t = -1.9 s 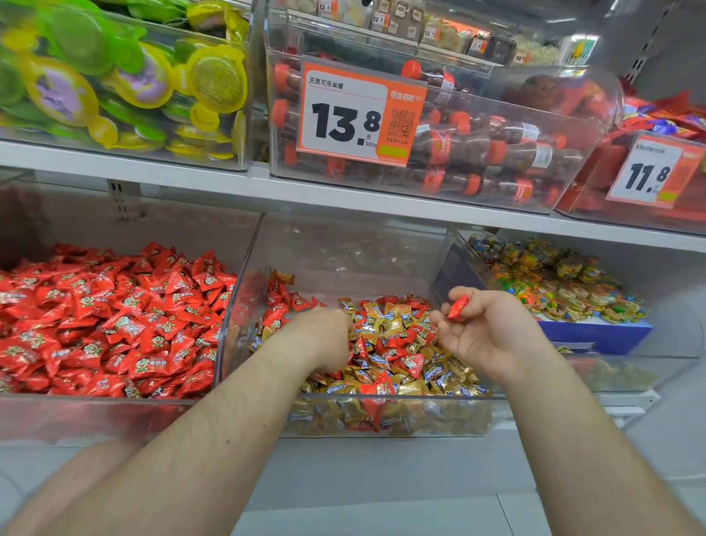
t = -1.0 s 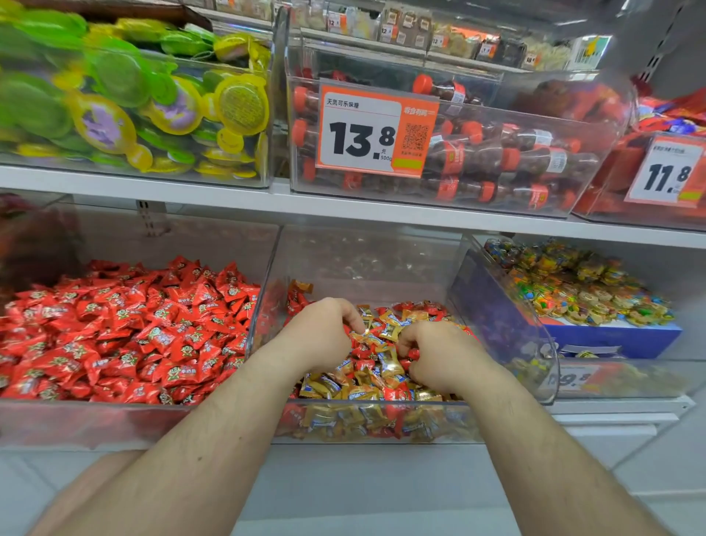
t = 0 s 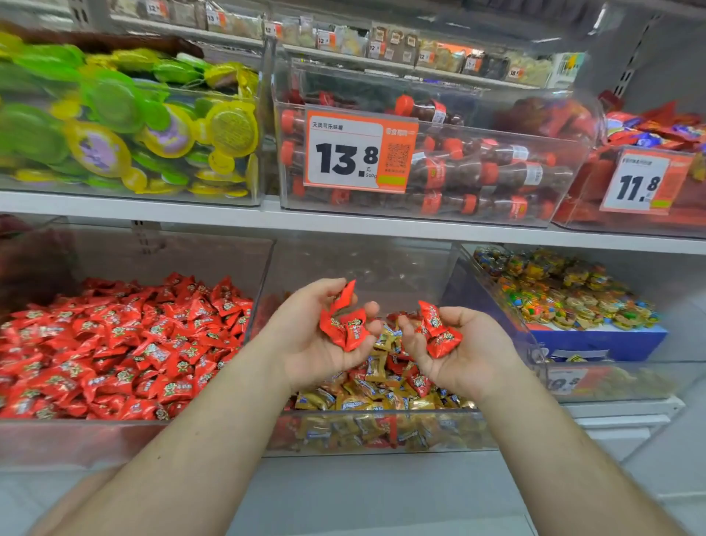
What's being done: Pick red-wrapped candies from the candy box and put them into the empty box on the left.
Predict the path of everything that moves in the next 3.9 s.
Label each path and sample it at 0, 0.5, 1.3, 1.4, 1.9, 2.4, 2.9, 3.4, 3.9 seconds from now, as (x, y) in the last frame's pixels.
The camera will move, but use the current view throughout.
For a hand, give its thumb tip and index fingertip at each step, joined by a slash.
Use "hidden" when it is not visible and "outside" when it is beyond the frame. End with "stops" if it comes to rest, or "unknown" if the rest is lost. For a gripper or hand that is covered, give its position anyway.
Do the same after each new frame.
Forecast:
bunch of red-wrapped candies: (438, 330) (329, 311) hidden hidden hidden hidden hidden hidden hidden
bunch of red-wrapped candies: (344, 320) (181, 303) hidden hidden hidden hidden hidden hidden hidden
bunch of red-wrapped candies: hidden hidden hidden hidden hidden hidden (448, 321) (437, 335) (427, 347)
left hand: (351, 281)/(359, 298) (186, 270)/(198, 271) (96, 288)/(99, 271) (108, 289)/(117, 271) (274, 291)/(292, 285) (396, 398)/(400, 393) (395, 380)/(389, 387) (344, 321)/(350, 325) (352, 364)/(366, 358)
right hand: (429, 310)/(400, 317) (316, 294)/(301, 300) (177, 264)/(198, 286) (187, 264)/(192, 286) (343, 269)/(326, 277) (409, 379)/(412, 370) (448, 324)/(435, 311) (400, 367)/(403, 353) (426, 328)/(411, 322)

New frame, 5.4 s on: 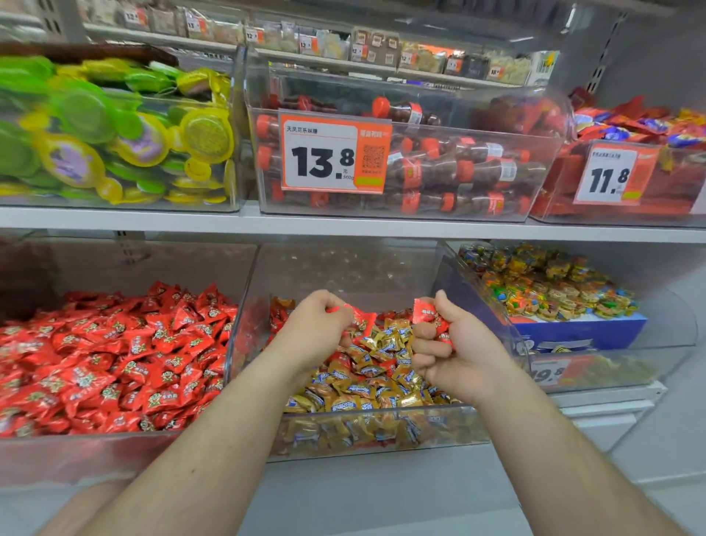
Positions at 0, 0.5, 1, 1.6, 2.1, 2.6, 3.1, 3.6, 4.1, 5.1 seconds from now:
bunch of red-wrapped candies: (430, 318) (352, 321) (171, 316) hidden hidden hidden hidden hidden hidden hidden
bunch of red-wrapped candies: (355, 320) (201, 307) hidden hidden hidden hidden hidden hidden hidden hidden
left hand: (348, 308)/(349, 316) (189, 295)/(203, 273) (42, 310)/(57, 310) (167, 364)/(155, 320) (242, 292)/(255, 259) (253, 321)/(253, 278) (254, 321)/(249, 278) (252, 305)/(256, 275) (354, 355)/(369, 347) (325, 344)/(354, 345)
right hand: (432, 292)/(425, 311) (340, 293)/(338, 321) (127, 285)/(148, 298) (162, 267)/(171, 281) (298, 269)/(280, 283) (319, 304)/(312, 298) (255, 338)/(264, 353) (329, 386)/(349, 360) (401, 329)/(400, 338) (365, 387)/(385, 367)

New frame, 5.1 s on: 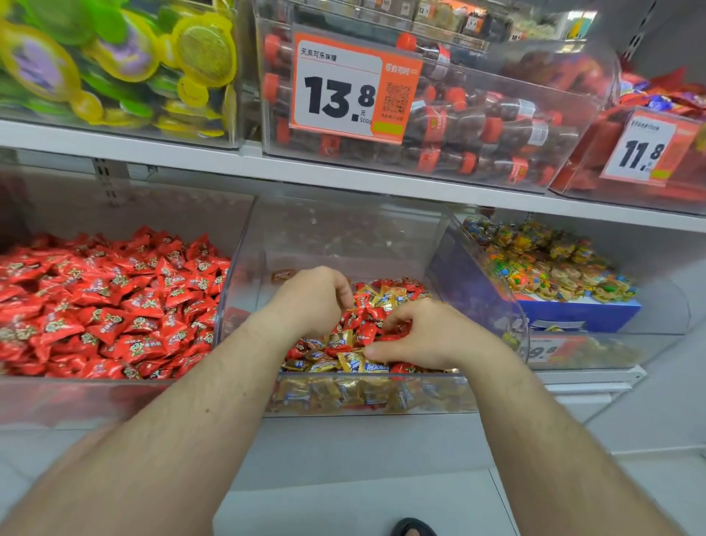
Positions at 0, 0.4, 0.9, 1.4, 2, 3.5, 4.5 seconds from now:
bunch of red-wrapped candies: hidden hidden (455, 280) hidden hidden (314, 256) hidden
bunch of red-wrapped candies: hidden hidden (361, 304) (329, 260) hidden (172, 249) hidden
left hand: (322, 305)/(352, 308) (377, 343)/(379, 324) (352, 279)/(370, 281) (337, 237)/(349, 242) (379, 322)/(381, 332) (168, 213)/(183, 212) (95, 215)/(97, 207)
right hand: (361, 351)/(382, 333) (435, 350)/(425, 350) (442, 280)/(434, 268) (394, 295)/(414, 303) (426, 324)/(421, 334) (294, 233)/(298, 253) (164, 212)/(159, 234)

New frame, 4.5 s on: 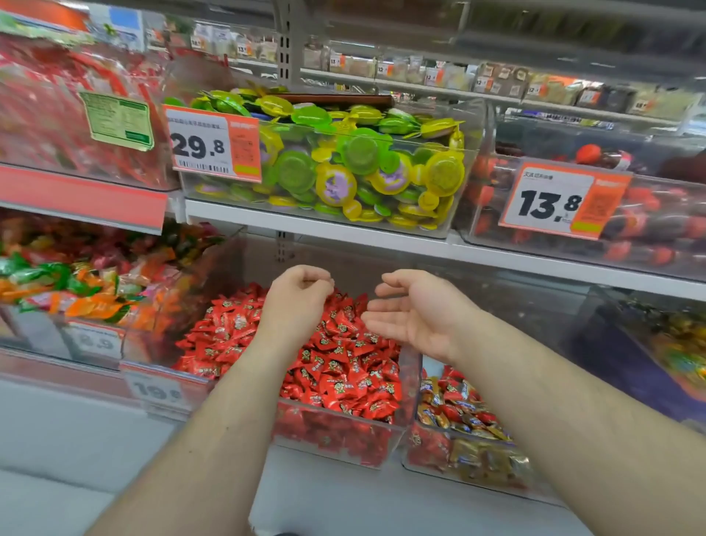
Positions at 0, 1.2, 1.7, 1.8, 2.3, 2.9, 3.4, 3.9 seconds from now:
bunch of red-wrapped candies: hidden hidden (593, 370) (623, 369) (617, 381) (610, 395) (628, 399) (609, 394)
left hand: (330, 280)/(333, 274) (486, 375)/(501, 373) (488, 372)/(516, 367) (486, 390)/(519, 392) (486, 374)/(495, 371) (513, 373)/(505, 364) (504, 406)/(510, 408) (513, 412)/(503, 404)
right hand: (380, 282)/(371, 298) (530, 417)/(512, 376) (591, 379)/(585, 362) (626, 377)/(613, 354) (550, 382)/(548, 373) (585, 368)/(588, 376) (609, 371)/(599, 376) (587, 365)/(580, 370)

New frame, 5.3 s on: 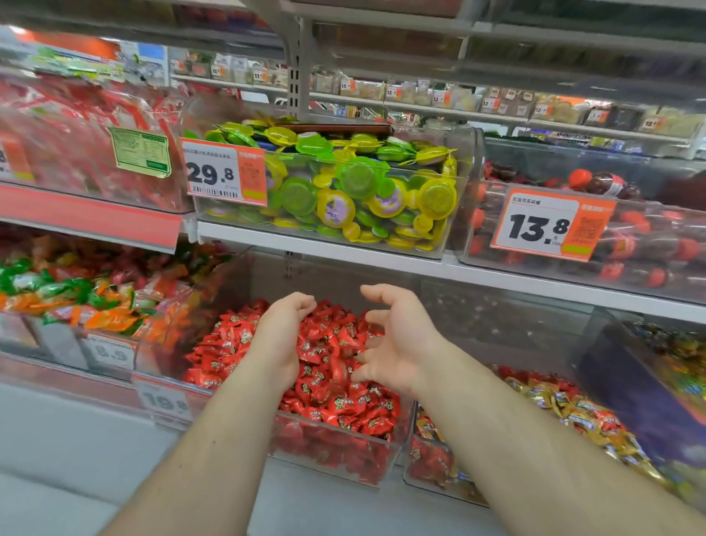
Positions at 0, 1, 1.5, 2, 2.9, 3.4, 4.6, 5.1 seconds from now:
bunch of red-wrapped candies: hidden hidden hidden hidden hidden hidden (650, 431) (662, 421)
left hand: (313, 301)/(318, 296) (462, 393)/(464, 363) (443, 366)/(444, 340) (454, 373)/(465, 354) (496, 420)/(524, 423) (484, 411)/(501, 420) (519, 367)/(528, 365) (554, 449)/(531, 433)
right hand: (351, 296)/(353, 319) (558, 353)/(558, 368) (432, 369)/(441, 371) (469, 417)/(487, 423) (626, 375)/(630, 412) (569, 437)/(559, 420) (601, 386)/(628, 410) (580, 468)/(653, 482)

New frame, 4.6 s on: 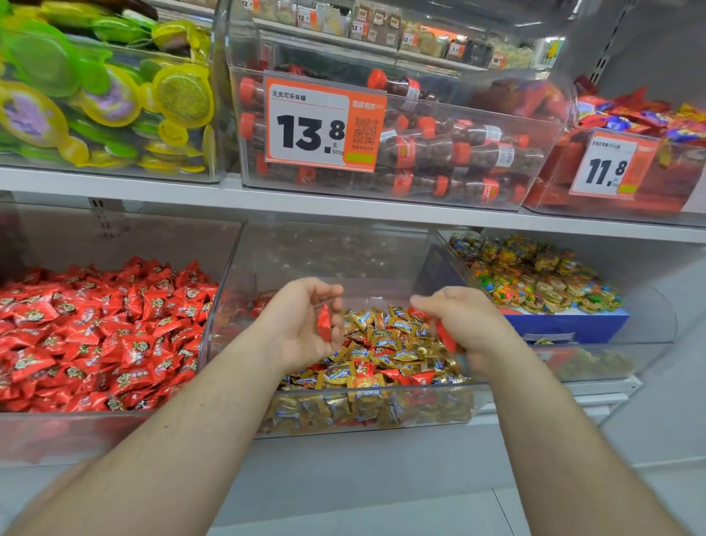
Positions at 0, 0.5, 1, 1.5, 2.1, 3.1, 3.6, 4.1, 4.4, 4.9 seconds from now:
bunch of red-wrapped candies: (443, 332) (452, 321) (460, 310) (440, 306) (433, 311) (193, 275) hidden hidden hidden hidden
bunch of red-wrapped candies: (324, 322) hidden hidden hidden hidden (44, 304) hidden hidden hidden hidden
left hand: (338, 295)/(345, 293) (374, 367)/(354, 357) (377, 345)/(401, 346) (386, 318)/(377, 330) (399, 373)/(393, 349) (49, 268)/(55, 270) (96, 264)/(107, 248) (233, 289)/(225, 262) (228, 295)/(223, 268) (221, 282)/(240, 255)
right hand: (410, 299)/(428, 316) (389, 379)/(441, 375) (445, 290)/(445, 296) (435, 290)/(411, 296) (441, 291)/(413, 288) (172, 224)/(173, 251) (221, 247)/(207, 251) (285, 286)/(284, 298) (248, 309)/(250, 321) (283, 376)/(282, 364)

